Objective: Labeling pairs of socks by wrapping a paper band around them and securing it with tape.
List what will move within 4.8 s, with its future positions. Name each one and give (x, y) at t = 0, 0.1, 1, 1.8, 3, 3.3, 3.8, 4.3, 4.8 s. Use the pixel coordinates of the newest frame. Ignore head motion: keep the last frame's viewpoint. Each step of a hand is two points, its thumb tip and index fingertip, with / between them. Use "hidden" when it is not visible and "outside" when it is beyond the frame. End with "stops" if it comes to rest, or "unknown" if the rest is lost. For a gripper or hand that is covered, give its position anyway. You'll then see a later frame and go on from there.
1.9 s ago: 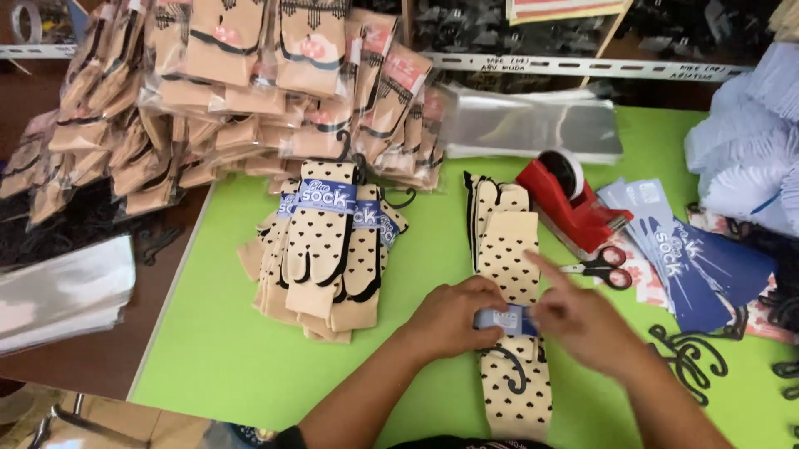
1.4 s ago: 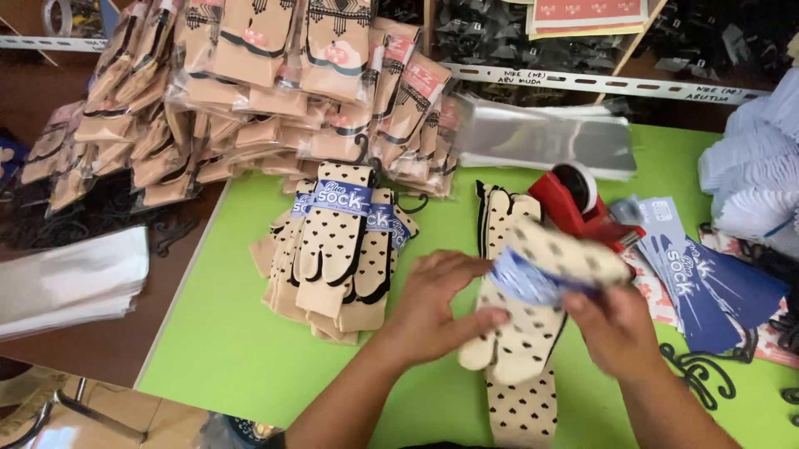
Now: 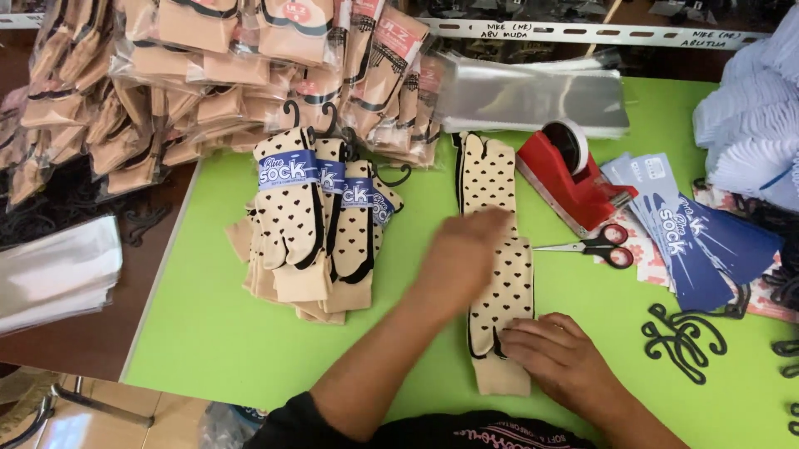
cream heart-patterned sock pair: (501, 303) (504, 306) (498, 307) (515, 318) (510, 312) (510, 312) (509, 320) (525, 234) (509, 247)
blue paper sock label: hidden hidden hidden hidden (525, 334) (509, 283) (509, 286) (506, 267) (504, 289)
black plastic sock hook: (668, 343) (668, 343) (575, 302) (520, 257) (518, 239) (518, 239) (526, 243) (508, 334) (513, 345)
left hand: (471, 260)/(504, 218) (519, 285)/(532, 247) (547, 309)/(548, 310) (528, 289)/(510, 281) (514, 322)/(518, 305) (453, 274)/(469, 268) (492, 294)/(480, 276) (488, 282)/(506, 274) (485, 301)/(492, 280)
right hand: (518, 360)/(504, 348) (516, 363)/(502, 350) (562, 311)/(566, 289) (537, 262)/(522, 258) (554, 331)/(546, 337) (551, 288)/(542, 277) (532, 289)/(534, 259) (549, 305)/(532, 298) (522, 285)/(513, 276)

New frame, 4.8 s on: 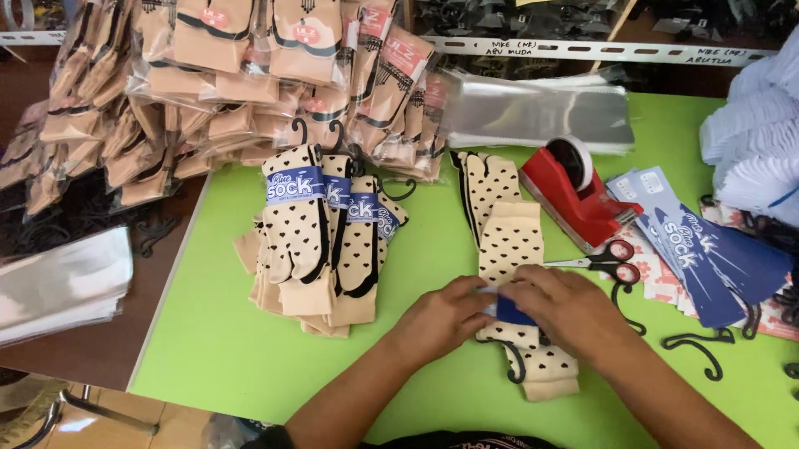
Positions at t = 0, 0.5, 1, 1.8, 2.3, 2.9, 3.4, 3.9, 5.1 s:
cream heart-patterned sock pair: (511, 266) (508, 264) (504, 269) (508, 267) (503, 268) (287, 224) stops
cream heart-patterned sock pair: (489, 185) (489, 185) (489, 185) (489, 185) (489, 185) (496, 273) (482, 268) (493, 259) (489, 311)
blue paper sock label: (507, 306) (504, 306) (504, 313) (508, 310) (505, 306) (283, 166) stops
black plastic sock hook: (516, 364) (503, 364) (500, 363) (503, 362) (509, 363) (288, 114) (279, 115) stops
left hand: (487, 319)/(494, 298) (489, 323)/(503, 295) (491, 322)/(505, 298) (503, 328)/(509, 298) (499, 306)/(507, 292) (267, 201)/(234, 178) (507, 337)/(497, 286) (509, 314)/(504, 272) (511, 300)/(513, 270)
right hand: (524, 304)/(515, 294) (508, 333)/(507, 296) (622, 218)/(617, 218) (597, 277)/(589, 279) (544, 317)/(530, 271) (473, 354)/(468, 301) (494, 186)/(492, 173) (506, 158)/(517, 140) (526, 366)/(526, 357)

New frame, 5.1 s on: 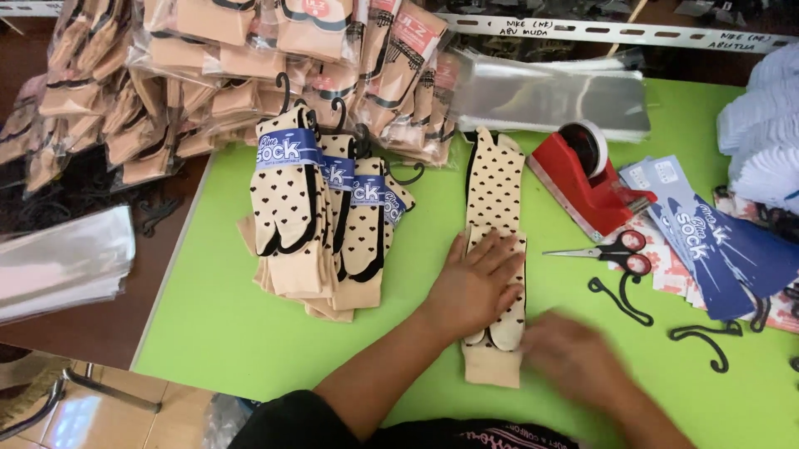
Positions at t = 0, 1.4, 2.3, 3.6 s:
cream heart-patterned sock pair: (496, 299) (506, 308) (516, 319) (506, 322)
blue paper sock label: hidden hidden (697, 226) (594, 295)
black plastic sock hook: (619, 302) (549, 234) (528, 242) (528, 242)
left hand: (519, 289)/(521, 259) (515, 266)/(489, 263) (514, 277)/(499, 228) (512, 331)/(508, 287)
right hand: (531, 354)/(531, 346) (553, 238)/(546, 235) (690, 217)/(719, 200) (627, 296)/(622, 299)

